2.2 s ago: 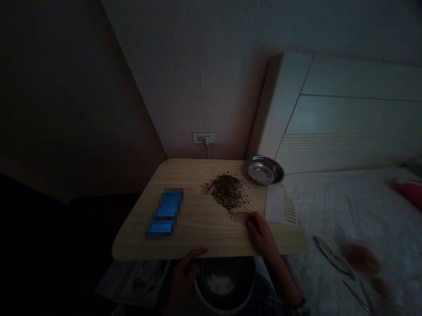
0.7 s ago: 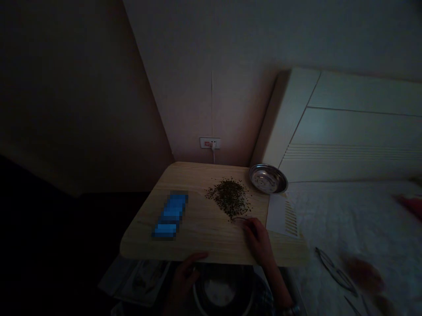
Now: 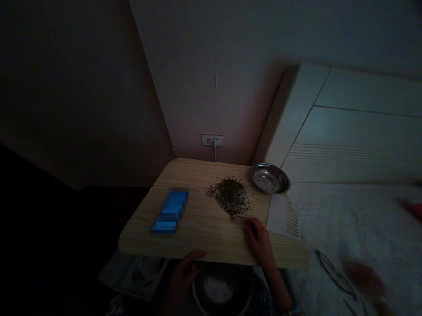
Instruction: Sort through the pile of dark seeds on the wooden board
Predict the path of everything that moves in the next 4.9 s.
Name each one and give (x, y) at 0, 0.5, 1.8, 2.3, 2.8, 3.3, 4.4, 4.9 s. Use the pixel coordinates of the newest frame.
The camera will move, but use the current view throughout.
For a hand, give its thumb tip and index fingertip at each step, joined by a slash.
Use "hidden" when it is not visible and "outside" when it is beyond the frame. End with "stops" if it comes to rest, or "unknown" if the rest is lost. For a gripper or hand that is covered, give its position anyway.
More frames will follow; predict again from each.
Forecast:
large stainless steel bowl: (222, 285) (220, 286) (222, 287) (220, 285) (217, 283) (220, 290) (227, 296) (226, 299)
small clear plastic lid: (241, 222) (239, 223) (242, 238) (240, 238) (236, 246) (268, 274) (262, 261) (260, 261)
left hand: (196, 268)/(204, 254) (197, 269)/(204, 255) (197, 271)/(206, 255) (196, 267)/(202, 254) (194, 265)/(197, 256) (195, 272)/(203, 255) (199, 281)/(206, 261) (198, 282)/(206, 263)
right hand: (248, 226)/(245, 225) (247, 228)/(245, 226) (249, 245)/(249, 243) (246, 244)/(245, 242) (245, 251)/(243, 243) (277, 281)/(271, 269) (269, 272)/(265, 261) (269, 273)/(264, 262)

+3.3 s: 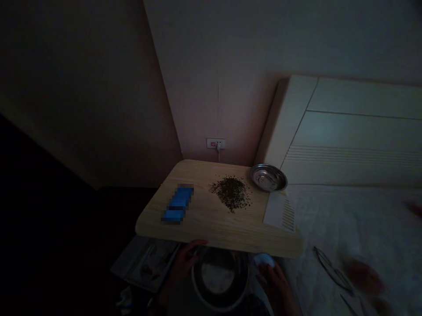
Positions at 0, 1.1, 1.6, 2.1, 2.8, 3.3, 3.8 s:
small clear plastic lid: (263, 262) (258, 250) (256, 249) (257, 249) (257, 248) (250, 271) (240, 221)
right hand: (271, 267)/(266, 259) (263, 258)/(261, 251) (263, 259)/(260, 251) (263, 258)/(260, 251) (262, 257)/(261, 250) (258, 271)/(255, 268) (243, 222)/(242, 221)

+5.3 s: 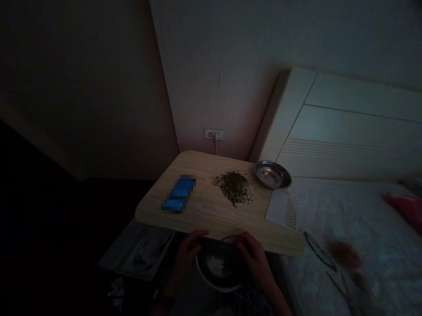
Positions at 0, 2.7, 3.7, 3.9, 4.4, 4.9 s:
large stainless steel bowl: (222, 262) (223, 260) (206, 272) (205, 263) (208, 235) (198, 228)
small clear plastic lid: (231, 241) (251, 236) (247, 212) (247, 211) (255, 209) (254, 206)
left hand: (201, 245)/(206, 233) (198, 246)/(204, 234) (184, 264)/(189, 242) (178, 254)/(184, 234) (186, 226)/(184, 213) (174, 224)/(172, 218)
right hand: (239, 243)/(236, 241) (260, 237)/(258, 240) (254, 215)/(252, 218) (254, 214)/(252, 217) (259, 213)/(256, 216) (259, 210)/(256, 211)

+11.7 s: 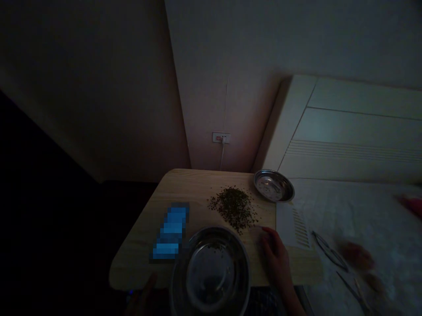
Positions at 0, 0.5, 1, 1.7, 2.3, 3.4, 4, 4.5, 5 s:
large stainless steel bowl: (210, 273) (210, 273) (218, 293) outside outside outside outside outside outside
small clear plastic lid: (258, 233) (258, 234) (262, 231) (278, 235) (276, 244) (272, 248) (267, 255) (262, 269) (259, 280)
right hand: (266, 239)/(265, 231) (266, 239)/(264, 230) (268, 237)/(267, 229) (286, 245)/(286, 233) (284, 253)/(287, 239) (283, 258)/(279, 247) (279, 264)/(273, 252) (276, 279)/(269, 264) (272, 288)/(267, 272)

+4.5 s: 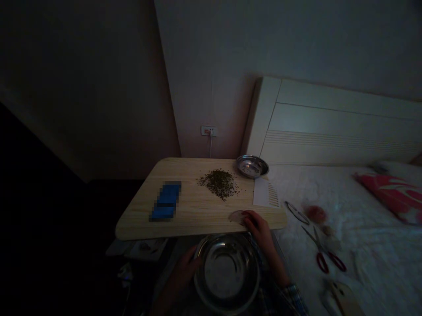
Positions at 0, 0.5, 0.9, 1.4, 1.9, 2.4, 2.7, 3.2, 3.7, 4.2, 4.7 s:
small clear plastic lid: (237, 217) (235, 224) (236, 224) (240, 212) (240, 201) (235, 201) stops
right hand: (247, 220)/(243, 214) (244, 226)/(241, 219) (244, 227)/(241, 221) (248, 217)/(247, 214) (247, 205)/(245, 201) (243, 202)/(241, 198) stops

